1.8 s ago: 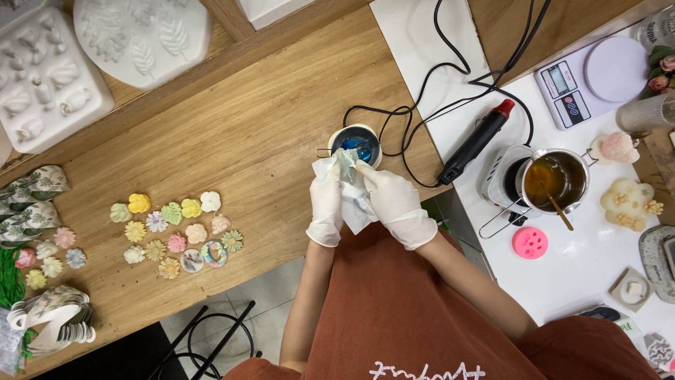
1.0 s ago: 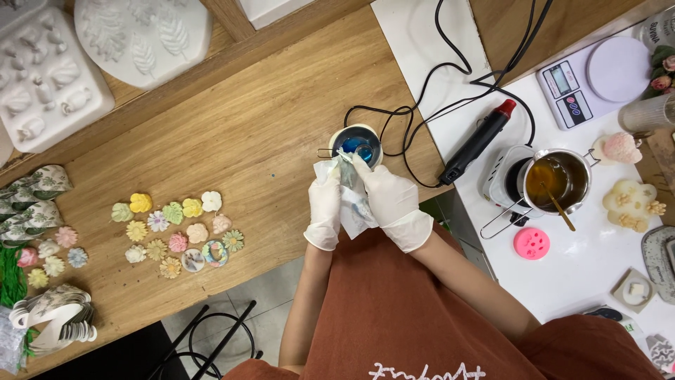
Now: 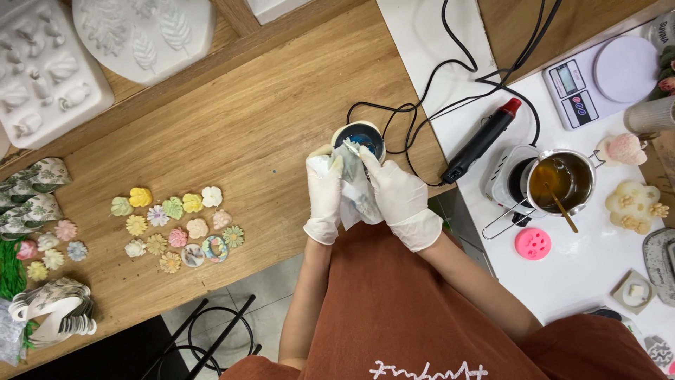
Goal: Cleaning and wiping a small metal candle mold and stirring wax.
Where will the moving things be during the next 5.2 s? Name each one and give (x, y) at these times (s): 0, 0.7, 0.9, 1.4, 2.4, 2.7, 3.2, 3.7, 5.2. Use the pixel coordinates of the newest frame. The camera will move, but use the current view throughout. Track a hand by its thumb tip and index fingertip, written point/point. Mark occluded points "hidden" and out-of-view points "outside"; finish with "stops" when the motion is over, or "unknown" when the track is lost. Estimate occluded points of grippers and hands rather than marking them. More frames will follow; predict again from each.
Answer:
left hand: (338, 156)/(330, 150) (339, 163)/(339, 146) (337, 162)/(338, 146) (336, 162)/(341, 149) (339, 160)/(342, 146) (339, 161)/(344, 148) (338, 162)/(344, 148) stops

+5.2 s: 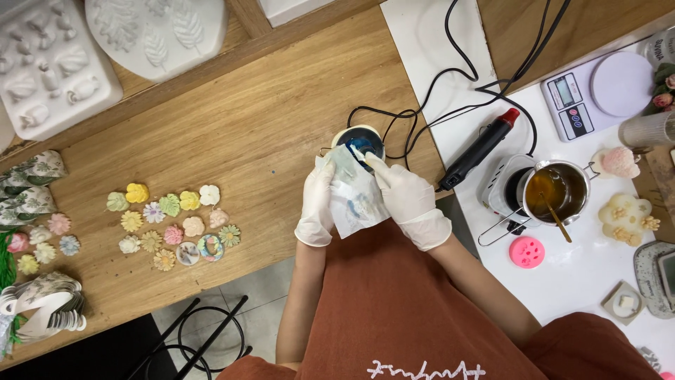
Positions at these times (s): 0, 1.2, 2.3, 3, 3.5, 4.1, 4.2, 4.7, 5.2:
stained white wipe: (352, 192) (355, 218) (353, 216) (357, 215) (359, 213) (357, 224) (341, 234) (337, 250) (371, 211)
yellow-handled palette knife: (365, 160) (362, 170) (380, 191) (365, 171) (374, 177) (424, 201) (425, 204) (365, 217) (357, 203)
left hand: (331, 163)/(341, 154) (340, 186)/(357, 179) (333, 180)/(350, 175) (338, 182)/(353, 173) (338, 180)/(352, 175) (335, 190)/(350, 184) (315, 202)/(333, 195) (293, 233)/(305, 213) (321, 217)/(334, 189)
right hand: (378, 176)/(370, 156) (376, 188)/(364, 166) (388, 203)/(379, 181) (381, 193)/(366, 166) (393, 200)/(378, 173) (422, 217)/(428, 189) (422, 220)/(430, 192) (358, 259)/(356, 236) (366, 230)/(364, 209)

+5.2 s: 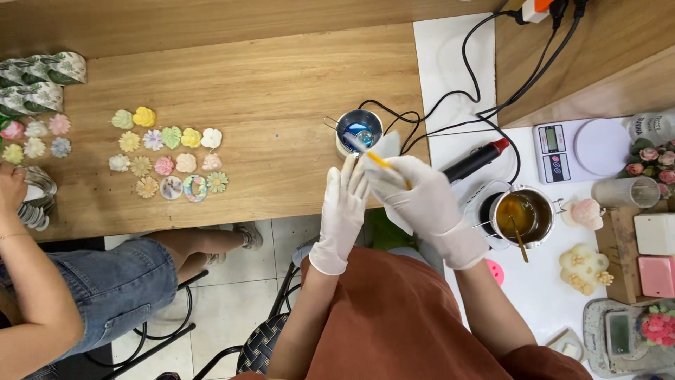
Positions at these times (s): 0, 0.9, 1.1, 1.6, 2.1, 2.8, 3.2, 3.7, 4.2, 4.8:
stained white wipe: (384, 169) (363, 184) (367, 171) (364, 167) (362, 176) (362, 173) (363, 173) (363, 174) (364, 165) (364, 172)
yellow-handled palette knife: (374, 158) (382, 165) (376, 153) (377, 140) (374, 138) (368, 145) (368, 140) (365, 139) (358, 140) (364, 141)
left hand: (333, 175)/(349, 160) (352, 176)/(358, 171) (361, 163)/(362, 134) (357, 157)/(364, 141) (353, 166)/(359, 146) (355, 164)/(365, 143) (358, 162)/(357, 126) stops
right hand: (376, 183)/(378, 167) (389, 189)/(385, 162) (385, 174)/(382, 148) (386, 152)/(381, 135) (384, 159)/(380, 133) (378, 166)/(373, 142) (382, 164)/(376, 136) (372, 153)/(368, 134) (366, 167)/(362, 138) (372, 159)/(367, 140)

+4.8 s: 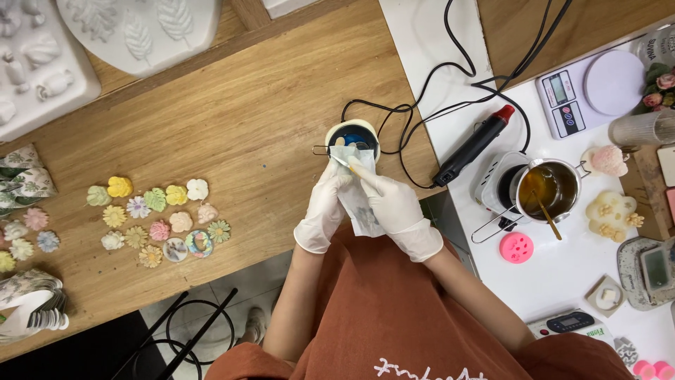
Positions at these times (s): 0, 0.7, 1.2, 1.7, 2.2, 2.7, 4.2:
stained white wipe: (356, 192) (361, 197) (359, 194) (357, 193) (353, 195) (314, 200) (295, 183)
yellow-handled palette knife: (349, 166) (356, 163) (352, 160) (355, 150) (351, 160) (376, 158) (367, 164)
left hand: (346, 181)/(341, 141) (348, 180)/(344, 140) (347, 181)/(346, 142) (348, 182)/(350, 153) (339, 178)/(339, 153) (304, 181)/(304, 148) (291, 193)/(260, 171)
right hand: (363, 183)/(352, 163) (364, 176)/(354, 158) (365, 175)/(356, 157) (369, 167)/(358, 145) (366, 174)/(356, 153) (388, 164)/(375, 157) (378, 174)/(369, 165)

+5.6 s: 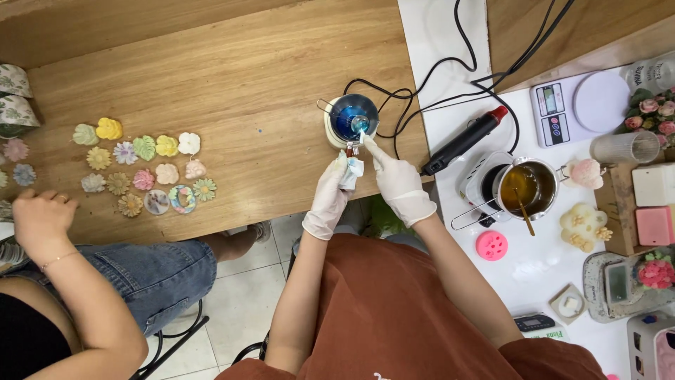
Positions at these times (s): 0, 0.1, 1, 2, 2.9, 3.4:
stained white wipe: (351, 173) (351, 174) (351, 173) (351, 170) (374, 180) (508, 246)
yellow-handled palette knife: (365, 140) (366, 143) (378, 160) (386, 157) (497, 216) (572, 329)
left hand: (341, 160)/(350, 156) (341, 160)/(349, 154) (340, 158)/(348, 156) (341, 153)/(349, 150) (376, 176)/(375, 165) (512, 248)/(516, 233)
right hand: (376, 162)/(367, 139) (376, 163)/(368, 141) (385, 171)/(383, 154) (394, 175)/(390, 149) (507, 227)/(497, 208) (573, 343)/(563, 321)

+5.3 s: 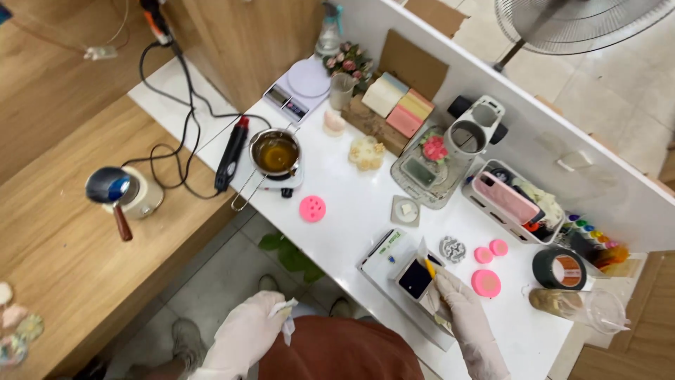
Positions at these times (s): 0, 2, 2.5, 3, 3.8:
yellow-handled palette knife: (429, 266) hidden hidden (294, 262) (121, 276)
left hand: (284, 308)/(284, 312) (289, 268)/(294, 279) (234, 289)/(252, 303) (70, 351)/(99, 335) outside

